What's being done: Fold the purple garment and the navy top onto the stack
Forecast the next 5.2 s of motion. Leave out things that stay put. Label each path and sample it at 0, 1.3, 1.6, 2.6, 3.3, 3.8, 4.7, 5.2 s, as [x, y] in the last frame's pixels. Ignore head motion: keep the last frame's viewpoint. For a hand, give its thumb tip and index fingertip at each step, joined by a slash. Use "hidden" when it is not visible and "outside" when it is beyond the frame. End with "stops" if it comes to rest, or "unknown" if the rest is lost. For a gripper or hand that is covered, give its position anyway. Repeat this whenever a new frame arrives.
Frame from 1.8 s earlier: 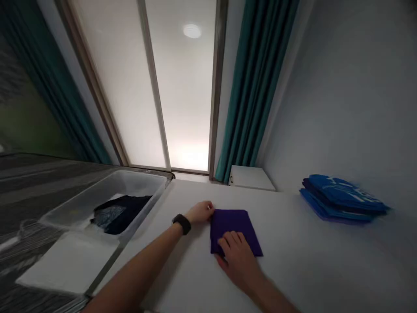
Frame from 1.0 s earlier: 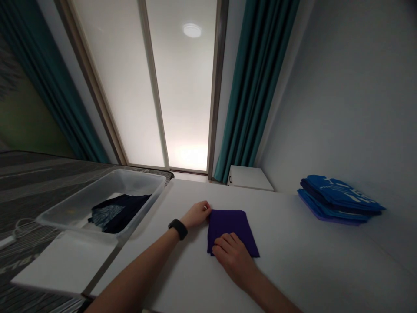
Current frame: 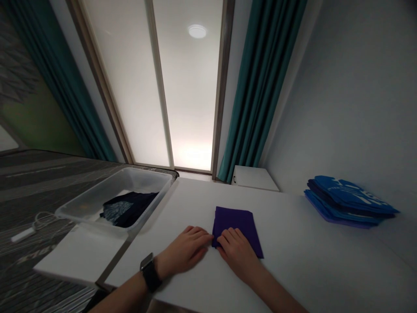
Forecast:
left hand: [205, 250]/[216, 243] [215, 248]/[215, 242] [216, 247]/[216, 246] [216, 248]/[213, 251] [211, 213]/[209, 217] [234, 246]/[232, 222] [253, 244]/[248, 220] [203, 200]/[209, 193]
right hand: [218, 243]/[220, 244] [220, 246]/[218, 242] [225, 245]/[223, 244] [247, 231]/[240, 220] [238, 248]/[237, 240] [235, 229]/[233, 215] [251, 221]/[245, 209] [260, 215]/[253, 204]

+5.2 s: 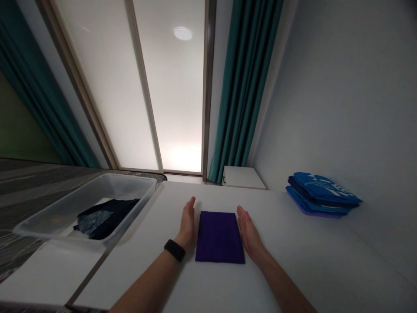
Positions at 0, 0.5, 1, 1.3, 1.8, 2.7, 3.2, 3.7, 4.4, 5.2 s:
left hand: [188, 204]/[195, 196] [192, 203]/[203, 199] [200, 206]/[202, 212] [203, 209]/[205, 213] [204, 211]/[203, 216] [204, 215]/[204, 218] [203, 212]/[202, 217] [201, 210]/[203, 213] [236, 249]/[233, 222] [220, 239]/[221, 217]
right hand: [245, 214]/[239, 204] [234, 216]/[230, 204] [237, 214]/[234, 209] [235, 211]/[232, 212] [234, 217]/[234, 219] [230, 218]/[230, 219] [230, 217]/[230, 218] [232, 217]/[228, 211] [237, 216]/[229, 209] [224, 240]/[222, 221]

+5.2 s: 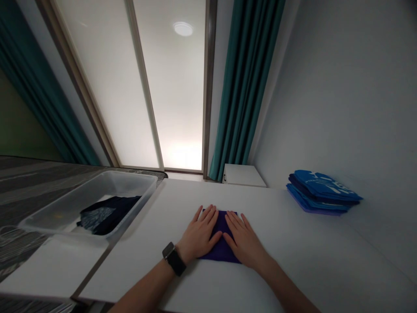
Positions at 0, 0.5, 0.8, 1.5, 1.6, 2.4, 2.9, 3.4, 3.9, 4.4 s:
folded purple garment: [220, 234] [220, 234] [221, 234] [221, 231] [221, 231] [220, 238] [221, 243] [219, 236] [248, 219] [290, 206]
left hand: [220, 235]/[222, 214] [212, 261]/[216, 250] [213, 255]/[214, 252] [208, 248]/[216, 245] [207, 244]/[213, 238] [210, 217]/[205, 210] [217, 213]/[215, 213] [215, 210]/[212, 209] [234, 201]/[231, 199] [276, 189]/[272, 188]
right hand: [224, 236]/[223, 218] [228, 265]/[222, 250] [222, 260]/[219, 250] [218, 247]/[213, 237] [219, 246]/[214, 240] [216, 266]/[211, 251] [221, 219]/[216, 206] [235, 227]/[232, 226] [258, 202]/[255, 203] [306, 196]/[299, 191]

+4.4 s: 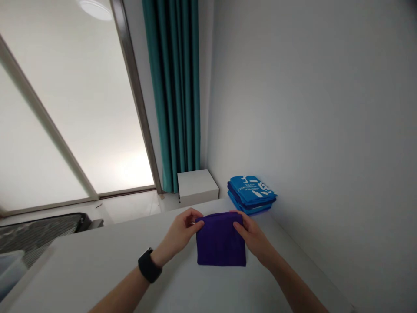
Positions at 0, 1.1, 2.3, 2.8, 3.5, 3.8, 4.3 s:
folded purple garment: [221, 238] [252, 185] [251, 182] stops
left hand: [204, 223]/[202, 221] [237, 175]/[232, 175] stops
right hand: [232, 223]/[229, 213] [253, 175]/[249, 175] [267, 179]/[261, 180] [245, 197]/[243, 184] [264, 195]/[252, 185] [267, 193]/[255, 184] [269, 195]/[256, 183]

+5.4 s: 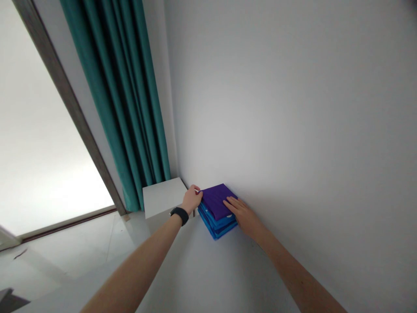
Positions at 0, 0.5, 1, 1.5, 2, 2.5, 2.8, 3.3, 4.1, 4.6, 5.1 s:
left hand: [203, 192]/[202, 191] [226, 206]/[221, 193] [224, 209]/[217, 195] [207, 194]/[202, 185] [199, 196]/[201, 191] [203, 199]/[207, 197] [204, 198]/[208, 196] [202, 210]/[202, 199] [210, 235]/[209, 218] [211, 237]/[209, 219] [203, 228]/[201, 212]
right hand: [239, 213]/[223, 201] [225, 196]/[216, 189] [217, 200]/[214, 191] [238, 193]/[232, 185] [245, 215]/[244, 205] [242, 209]/[239, 200] [242, 210]/[240, 201] [243, 214]/[237, 204] [210, 206]/[208, 194] [211, 212]/[208, 197] [216, 216]/[209, 203]

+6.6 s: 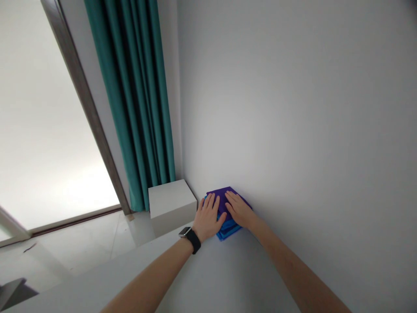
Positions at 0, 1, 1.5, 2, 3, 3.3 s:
left hand: [225, 213]/[220, 197] [186, 265]/[188, 242] [126, 312]/[133, 281] outside outside outside
right hand: [226, 203]/[223, 194] [204, 262]/[197, 244] [149, 299]/[136, 282] outside outside outside

